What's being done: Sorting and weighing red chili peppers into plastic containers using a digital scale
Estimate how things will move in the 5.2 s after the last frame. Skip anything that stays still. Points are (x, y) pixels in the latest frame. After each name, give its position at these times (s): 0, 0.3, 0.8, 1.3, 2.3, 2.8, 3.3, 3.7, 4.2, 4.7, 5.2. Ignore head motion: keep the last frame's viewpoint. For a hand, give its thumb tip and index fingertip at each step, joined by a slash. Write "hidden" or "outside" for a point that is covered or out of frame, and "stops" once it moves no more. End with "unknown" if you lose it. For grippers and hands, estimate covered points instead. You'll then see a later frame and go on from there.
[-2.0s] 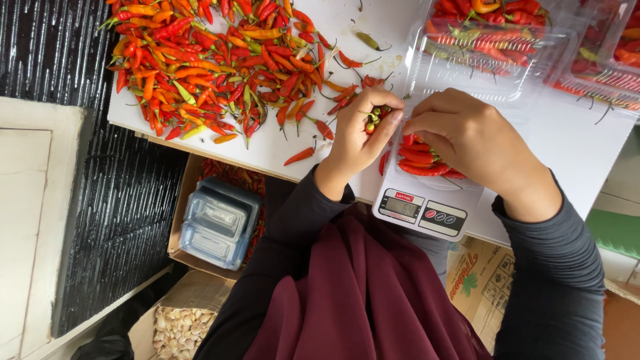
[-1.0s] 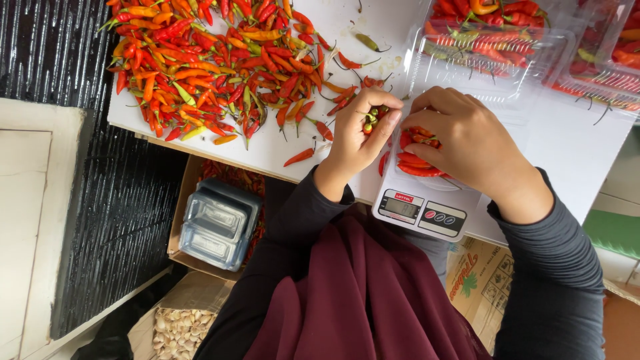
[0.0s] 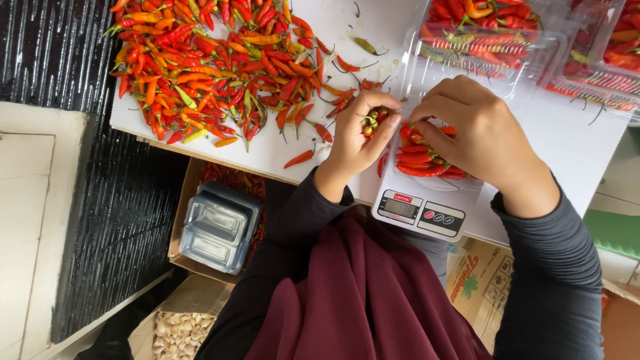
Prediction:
small bunch of red chilies with green stems: (373, 121) (373, 120) (382, 124) (380, 126) (377, 126) (377, 124) (389, 128) (390, 133) (389, 129) (385, 119) (389, 122)
slender yellow-green chili: hidden hidden hidden hidden hidden hidden hidden hidden (403, 125) (434, 126) (460, 127)
left hand: (397, 116)/(395, 107) (398, 116)/(396, 104) (407, 126)/(397, 94) (412, 129)/(404, 99) (401, 121)/(402, 102) (390, 131)/(400, 103) (405, 132)/(404, 97) (394, 135)/(409, 104) (392, 134)/(407, 102) (392, 125)/(403, 102) (400, 127)/(408, 105)
right hand: (420, 120)/(413, 118) (407, 154)/(408, 159) (400, 136)/(389, 105) (428, 114)/(430, 105) (431, 147)/(436, 143) (427, 143)/(425, 135) (396, 139)/(390, 114) (397, 136)/(400, 122) (408, 134)/(406, 124) (457, 129)/(447, 108) (471, 132)/(463, 124)

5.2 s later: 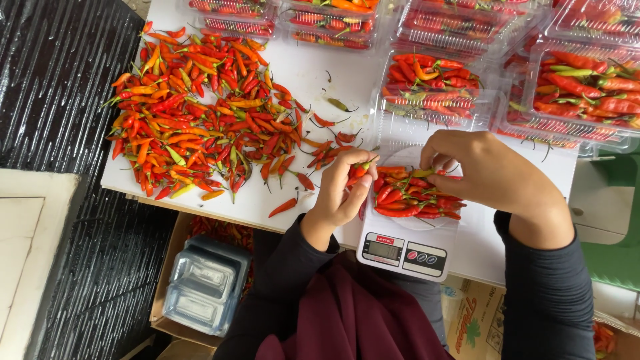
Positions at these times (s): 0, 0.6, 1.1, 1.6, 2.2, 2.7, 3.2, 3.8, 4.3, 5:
small bunch of red chilies with green stems: (358, 173) (357, 172) (356, 175) (362, 179) (352, 168) (357, 168) (361, 171) (360, 173) (359, 174) (368, 185)
slender yellow-green chili: (423, 174) (404, 175) (412, 177) stops
long red chili: hidden hidden hidden (376, 178) (462, 173) (446, 179) hidden hidden hidden hidden
left hand: (368, 177)/(373, 158) (366, 171)/(380, 155) (362, 180)/(369, 144) (376, 184)/(380, 156) (352, 172)/(362, 152) (364, 171)/(368, 156) (373, 176)/(371, 154) (377, 172)/(377, 162) (369, 174)/(373, 155) (382, 184)/(371, 143)
right hand: (433, 178)/(425, 171) (420, 176)/(413, 178) (388, 179)/(382, 154) (390, 180)/(386, 168) (478, 171)/(468, 170) (437, 178)/(422, 165) (393, 183)/(391, 163) (388, 184)/(389, 176) (423, 204)/(423, 206) (390, 181)/(382, 176)

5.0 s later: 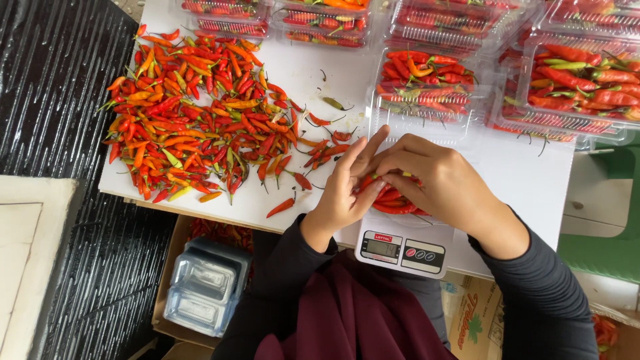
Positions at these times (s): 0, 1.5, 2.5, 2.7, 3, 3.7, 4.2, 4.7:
small bunch of red chilies with green stems: (365, 183) (349, 176) (349, 176) (349, 176) (349, 176) hidden hidden hidden
small red chili: hidden hidden hidden hidden hidden (336, 171) (366, 181) (404, 182)
left hand: (379, 182)/(367, 141) (360, 207)/(358, 196) (354, 216)/(352, 211) (344, 185)/(342, 169) (357, 181)/(344, 160) (339, 176)/(341, 161) (378, 187)/(379, 174) (421, 192)/(418, 182)
right hand: (387, 178)/(379, 174) (441, 188)/(428, 166) (446, 190)/(434, 164) (443, 189)/(432, 164) (448, 188)/(436, 164) (445, 188)/(435, 164) (418, 195)/(407, 159) (441, 188)/(433, 183)

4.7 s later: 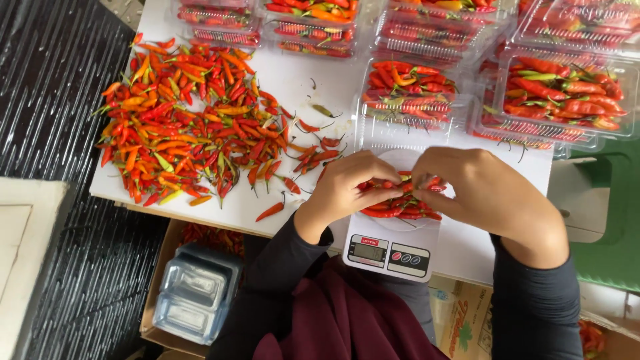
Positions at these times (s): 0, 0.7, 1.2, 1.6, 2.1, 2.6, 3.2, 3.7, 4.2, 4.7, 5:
handful of red chilies: hidden hidden hidden hidden hidden hidden hidden hidden hidden (252, 127) (277, 129)
small red chili: (385, 184) (421, 184) (430, 182) (429, 182) hidden hidden hidden hidden hidden hidden hidden
left hand: (402, 194)/(397, 184) (424, 219)/(427, 218) (428, 215)/(421, 221) (425, 212)/(419, 223) (342, 196)/(349, 190) (234, 200)/(239, 195) (187, 181)/(187, 171) (190, 182)/(192, 174) (192, 183)/(196, 178) (190, 183)/(196, 178) (196, 186)/(201, 180)
right hand: (421, 191)/(413, 186) (444, 198)/(438, 178) (457, 195)/(447, 175) (445, 192)/(437, 172) (396, 211)/(389, 192) (347, 233)/(339, 220) (238, 142)/(221, 125) (244, 142)/(222, 122) (249, 131)/(227, 124) (253, 132)/(241, 121) (268, 138)/(266, 134)

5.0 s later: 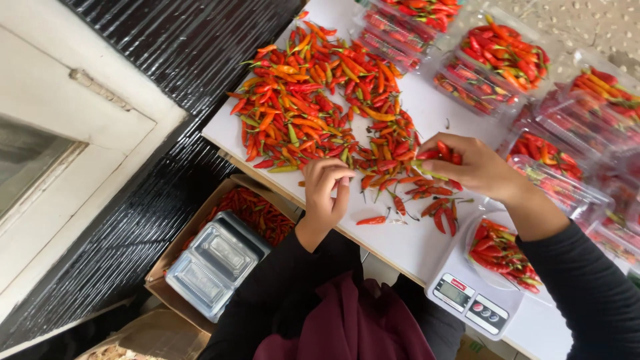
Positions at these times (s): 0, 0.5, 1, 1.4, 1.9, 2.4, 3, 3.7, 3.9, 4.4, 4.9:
handful of red chilies: (438, 157) (530, 254) (610, 264) (604, 240) (579, 251) (564, 259) (578, 253) (588, 249) (588, 248) (546, 251) (553, 251)
long light green chili: (428, 171) (550, 279) (605, 295) (618, 303) stops
left hand: (345, 176)/(355, 174) (501, 268)/(505, 247) (525, 273)/(520, 269) (532, 279)/(540, 278) (532, 276)/(542, 270) (563, 273)/(564, 264) (541, 261)/(546, 257) (541, 281)/(541, 280) (549, 283)/(539, 282) (554, 277)/(548, 261) (541, 265)/(547, 262)
right hand: (426, 161)/(421, 156) (511, 260)/(497, 249) (590, 265)/(576, 260) (582, 245)/(576, 242) (569, 253)/(546, 249) (545, 264)/(547, 266) (562, 261)/(545, 263) (573, 253)/(561, 255) (571, 251)/(562, 254) (531, 274)/(526, 256) (536, 268)/(531, 255)

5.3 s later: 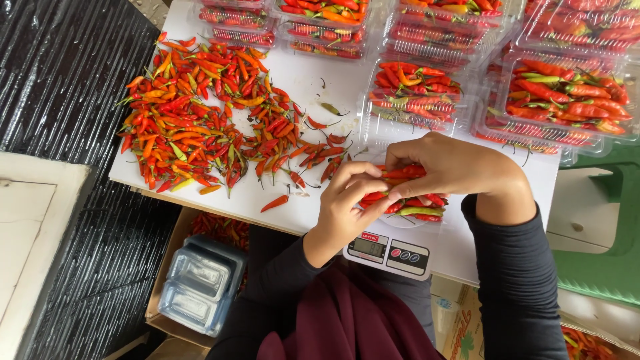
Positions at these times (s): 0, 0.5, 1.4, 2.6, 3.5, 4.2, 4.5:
handful of red chilies: (406, 173) (420, 168) (410, 166) (418, 164) (443, 160) (433, 158) (422, 162)
left hand: (393, 193)/(387, 188) (384, 197)/(377, 194) (384, 205)/(386, 207) (387, 193)/(392, 182) (364, 174)/(369, 172) (378, 181)/(388, 180) (415, 198)/(408, 176)
right hand: (387, 195)/(394, 181) (402, 185)/(411, 184) (399, 178)/(400, 172) (412, 175)/(410, 174) (429, 173)/(427, 181) (423, 179)/(415, 163) (418, 166)/(411, 165)

